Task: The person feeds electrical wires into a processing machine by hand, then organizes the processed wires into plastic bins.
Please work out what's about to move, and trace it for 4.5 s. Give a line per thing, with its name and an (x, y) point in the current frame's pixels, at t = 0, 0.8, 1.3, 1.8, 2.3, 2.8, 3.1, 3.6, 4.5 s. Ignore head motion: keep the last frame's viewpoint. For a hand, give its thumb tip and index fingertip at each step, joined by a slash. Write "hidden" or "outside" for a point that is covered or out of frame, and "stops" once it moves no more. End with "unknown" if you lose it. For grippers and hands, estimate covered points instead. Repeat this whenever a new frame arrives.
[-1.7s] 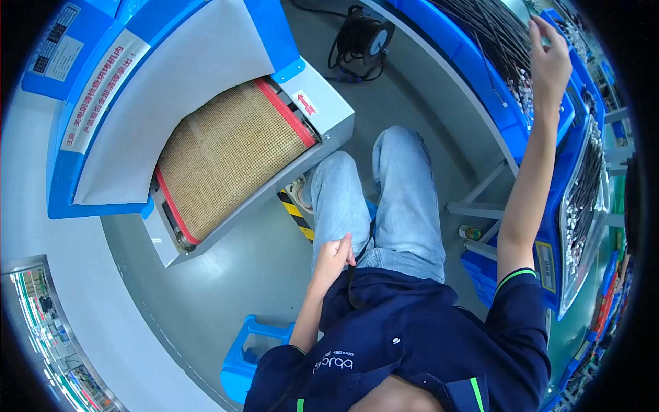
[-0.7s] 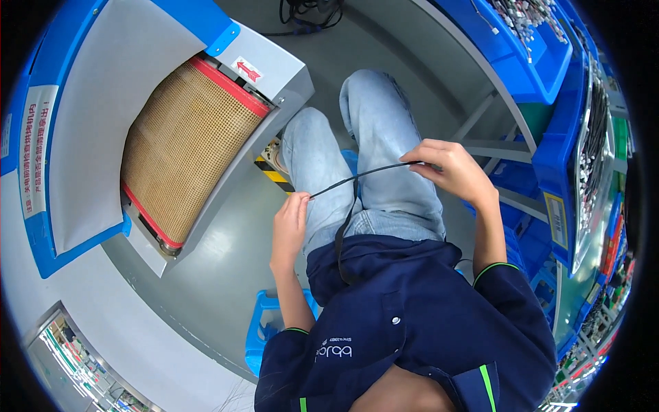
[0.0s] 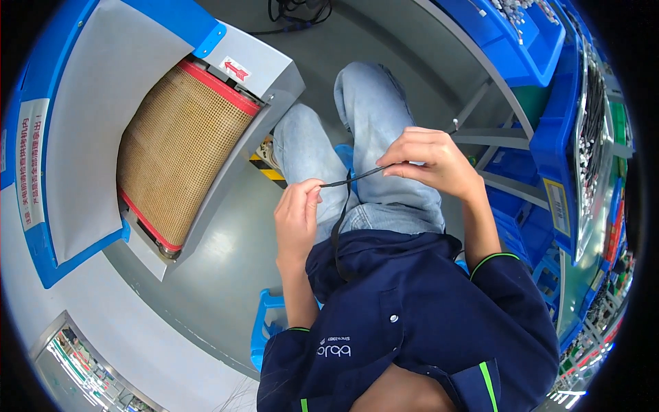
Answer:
black cable with white connectors: (383, 167) (450, 175) (448, 169) (436, 157) (289, 114) (295, 171) (325, 156) (379, 153) (403, 165)
left hand: (317, 188)/(317, 182) (381, 215)/(385, 209) (386, 205)/(385, 201) (378, 201)/(377, 195) (347, 177)/(351, 163) (288, 173)/(286, 162) (220, 187)/(223, 177) (317, 179)/(311, 164) (365, 190)/(359, 186)
right hand: (388, 175)/(384, 162) (417, 202)/(408, 189) (408, 206)/(396, 189) (424, 178)/(410, 164) (357, 198)/(351, 160) (370, 169)/(363, 155) (402, 147)/(397, 138) (415, 149)/(406, 135) (408, 172)/(410, 163)

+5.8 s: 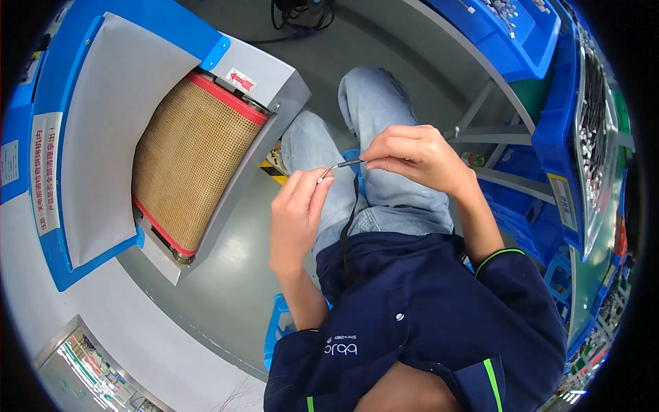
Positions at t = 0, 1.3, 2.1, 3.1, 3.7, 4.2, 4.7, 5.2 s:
black cable with white connectors: (417, 152) (394, 155) (395, 159) (391, 176) (389, 178) (389, 176) (391, 172) (369, 168)
left hand: (331, 179)/(326, 174) (326, 166)/(313, 165) (339, 168)/(330, 162) (335, 180)/(329, 170) (329, 186)/(330, 175) (322, 184)/(321, 179) (332, 189)/(331, 180) (316, 191)/(315, 183)
right hand: (372, 169)/(368, 157) (353, 158)/(351, 152) (352, 166)/(350, 155) (348, 180)/(345, 168) (348, 183)/(347, 175) (359, 181)/(358, 172) (361, 180)/(360, 171) (378, 169)/(370, 160)

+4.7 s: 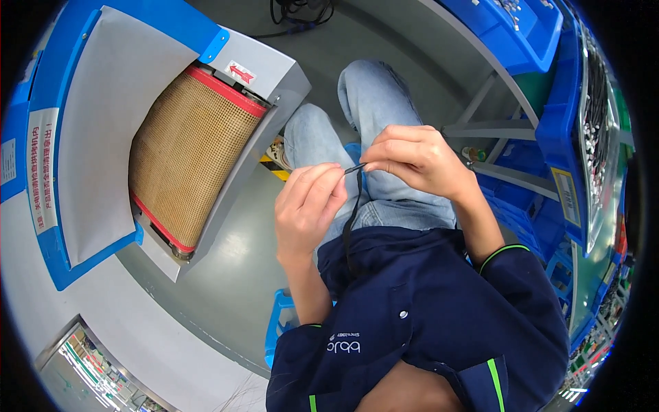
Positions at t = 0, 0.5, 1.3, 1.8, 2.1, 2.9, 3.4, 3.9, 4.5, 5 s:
black cable with white connectors: (404, 158) (373, 154) (337, 149) (328, 158) (322, 162) (225, 156) (168, 139) (183, 126) stops
left hand: (339, 178)/(338, 168) (322, 181)/(321, 171) (252, 200)/(249, 196) (241, 208)/(237, 204) (235, 212)/(231, 207) (156, 201)/(153, 198) (120, 180)/(118, 179) (116, 183)/(106, 172) (271, 236)/(264, 217) (259, 230)/(239, 205)
right hand: (369, 168)/(368, 158) (387, 157)/(379, 147) (435, 123)/(435, 115) (424, 134)/(428, 129) (418, 138)/(421, 133) (272, 145)/(276, 137) (176, 122)/(175, 115) (187, 88)/(173, 63) unknown

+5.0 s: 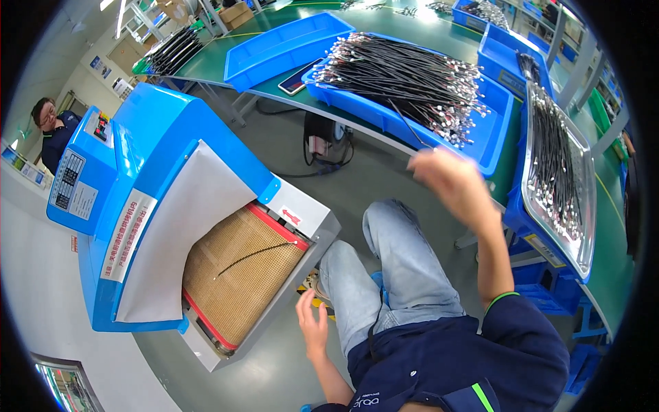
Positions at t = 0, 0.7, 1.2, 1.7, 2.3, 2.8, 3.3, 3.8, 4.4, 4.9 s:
black cable with white connectors: (410, 128) (375, 257) (375, 262) (384, 261) (377, 265) (375, 270) (374, 270) (372, 269) (374, 267) (364, 263)
left hand: (322, 302)/(313, 290) (343, 290)/(343, 293) (346, 287)/(345, 293) (357, 284)/(355, 282) (353, 287)/(349, 283) (346, 288)/(347, 288) (347, 287)/(343, 283) (346, 285)/(346, 280) (346, 283)/(347, 279) (331, 287)/(330, 284)
right hand: (422, 174)/(416, 164) (383, 255)/(377, 251) (378, 264)/(372, 260) (365, 280)/(359, 277) (359, 284)/(355, 281) (356, 283)/(352, 280) (354, 285)/(352, 282) (354, 282)/(353, 278) (357, 278)/(356, 274) (364, 266)/(366, 262)

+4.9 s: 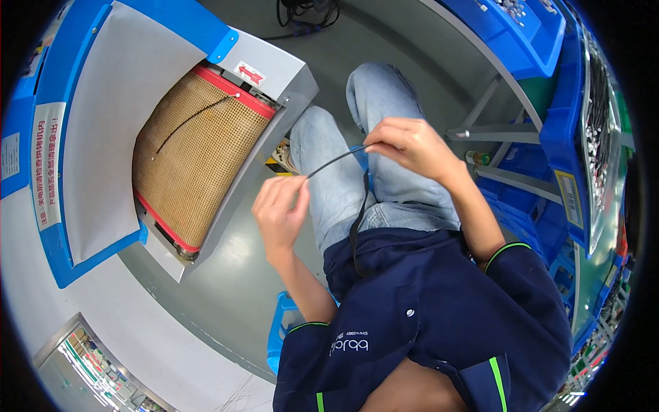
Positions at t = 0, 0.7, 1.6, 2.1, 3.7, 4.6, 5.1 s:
black cable with white connectors: (371, 144) (335, 149) (335, 158) (335, 168) (333, 176) (230, 152) (171, 140)
left hand: (304, 182)/(303, 177) (256, 203)/(252, 199) (257, 211)/(253, 208) (259, 214)/(256, 211) unknown
right hand: (371, 150)/(374, 143) (413, 130)/(410, 122) (417, 139)/(415, 133) (417, 148)/(416, 141) (415, 160)/(411, 157) (299, 125)/(298, 121) (213, 109)/(211, 105)

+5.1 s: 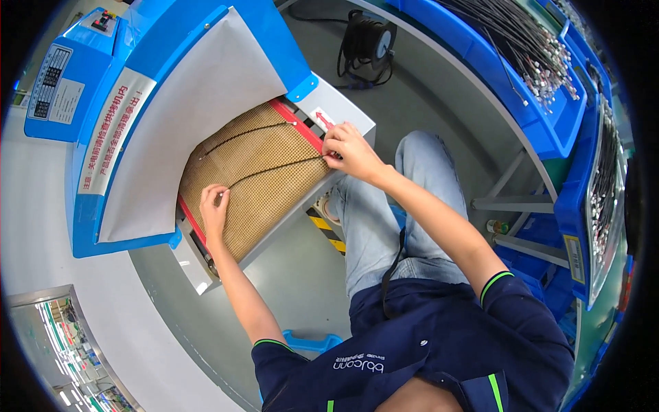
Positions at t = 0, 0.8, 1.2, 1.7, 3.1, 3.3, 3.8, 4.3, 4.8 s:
black cable with white connectors: (273, 169) (301, 161) stops
black cable with white connectors: hidden hidden hidden hidden (449, 206) (453, 213) (464, 215) stops
left hand: (227, 191)/(224, 188) (344, 241)/(346, 230) (402, 253)/(408, 245) (405, 248)/(410, 241) (389, 233)/(387, 229) (412, 232)/(409, 228) (415, 228)/(415, 221) (422, 231)/(420, 225) (422, 223)/(424, 215)
right hand: (329, 157)/(329, 153) (557, 77)/(558, 65) (567, 64)/(570, 59) (575, 56)/(577, 54) (472, 206)/(465, 201) (447, 222)/(441, 218) (437, 222)/(436, 216) (437, 227)/(435, 221) (438, 226)/(439, 220)

